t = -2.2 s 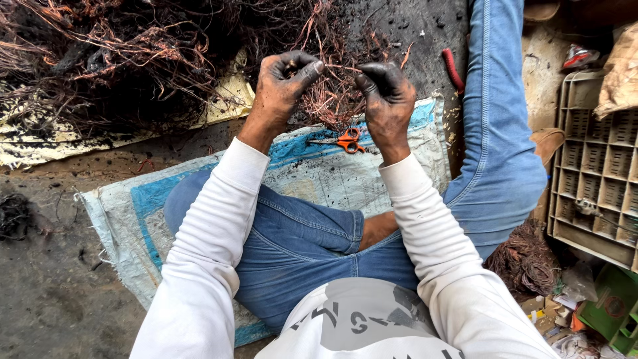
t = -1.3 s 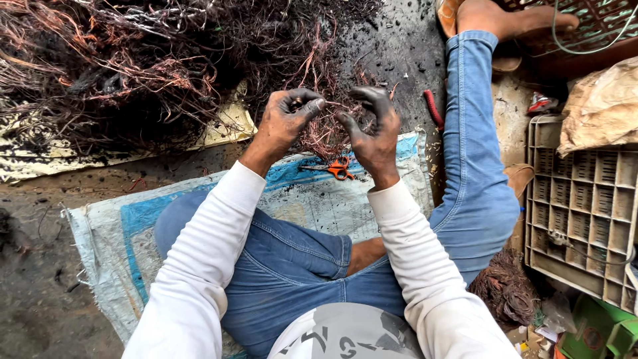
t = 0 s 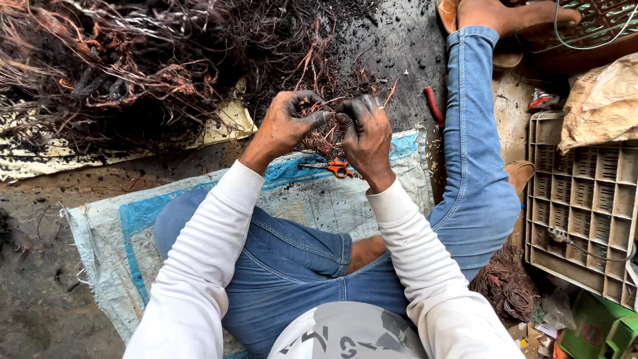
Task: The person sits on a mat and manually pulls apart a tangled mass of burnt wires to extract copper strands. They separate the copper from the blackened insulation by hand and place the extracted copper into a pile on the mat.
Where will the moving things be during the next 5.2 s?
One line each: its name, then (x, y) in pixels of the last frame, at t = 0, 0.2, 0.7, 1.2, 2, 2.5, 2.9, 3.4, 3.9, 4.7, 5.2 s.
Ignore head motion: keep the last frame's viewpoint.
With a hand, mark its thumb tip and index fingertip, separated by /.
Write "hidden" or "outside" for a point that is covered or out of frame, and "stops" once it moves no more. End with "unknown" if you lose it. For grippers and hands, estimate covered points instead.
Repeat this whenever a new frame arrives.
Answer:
small bundle of copper wire strands: (327, 103) (328, 105) (332, 111) (323, 113) (313, 108) (321, 97) (327, 106) (331, 96) (329, 92) (331, 96) (320, 109)
left hand: (327, 118)/(319, 109) (331, 117)/(323, 110) (333, 128)/(327, 119) (332, 128)/(326, 120) (324, 110)/(311, 100) (324, 114)/(327, 100) (324, 121)/(326, 99) (317, 111)/(322, 89) (319, 98)/(322, 89) (323, 105)/(323, 95) (314, 114)/(316, 65)
right hand: (340, 113)/(342, 111) (342, 109)/(343, 113) (348, 107)/(342, 114) (339, 115)/(340, 110) (356, 108)/(347, 111) (342, 114)/(338, 117) (348, 111)/(354, 99) (348, 106)/(341, 98) (349, 109)/(339, 97) (344, 114)/(350, 91) (336, 113)/(368, 65)

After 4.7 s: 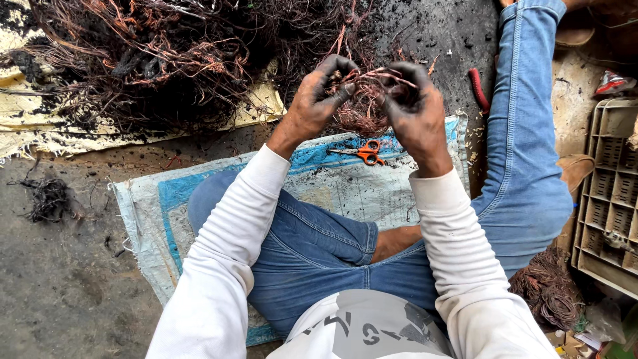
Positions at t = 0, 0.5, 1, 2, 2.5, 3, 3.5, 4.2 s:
small bundle of copper wire strands: (367, 77) (354, 90) (348, 85) (357, 92) (355, 90) (353, 89) (357, 69) (364, 78)
left hand: (357, 85)/(358, 75) (347, 95)/(352, 41) (346, 104)/(352, 39) (355, 107)/(365, 49) (361, 104)/(365, 50) (353, 106)/(365, 54) (337, 88)/(351, 56) (357, 93)/(356, 69)
right hand: (380, 96)/(388, 72) (371, 96)/(412, 42) (360, 97)/(360, 79) (395, 72)/(375, 70) (372, 102)/(376, 91) (394, 75)/(392, 63) (385, 90)/(384, 60) (387, 85)/(393, 68)

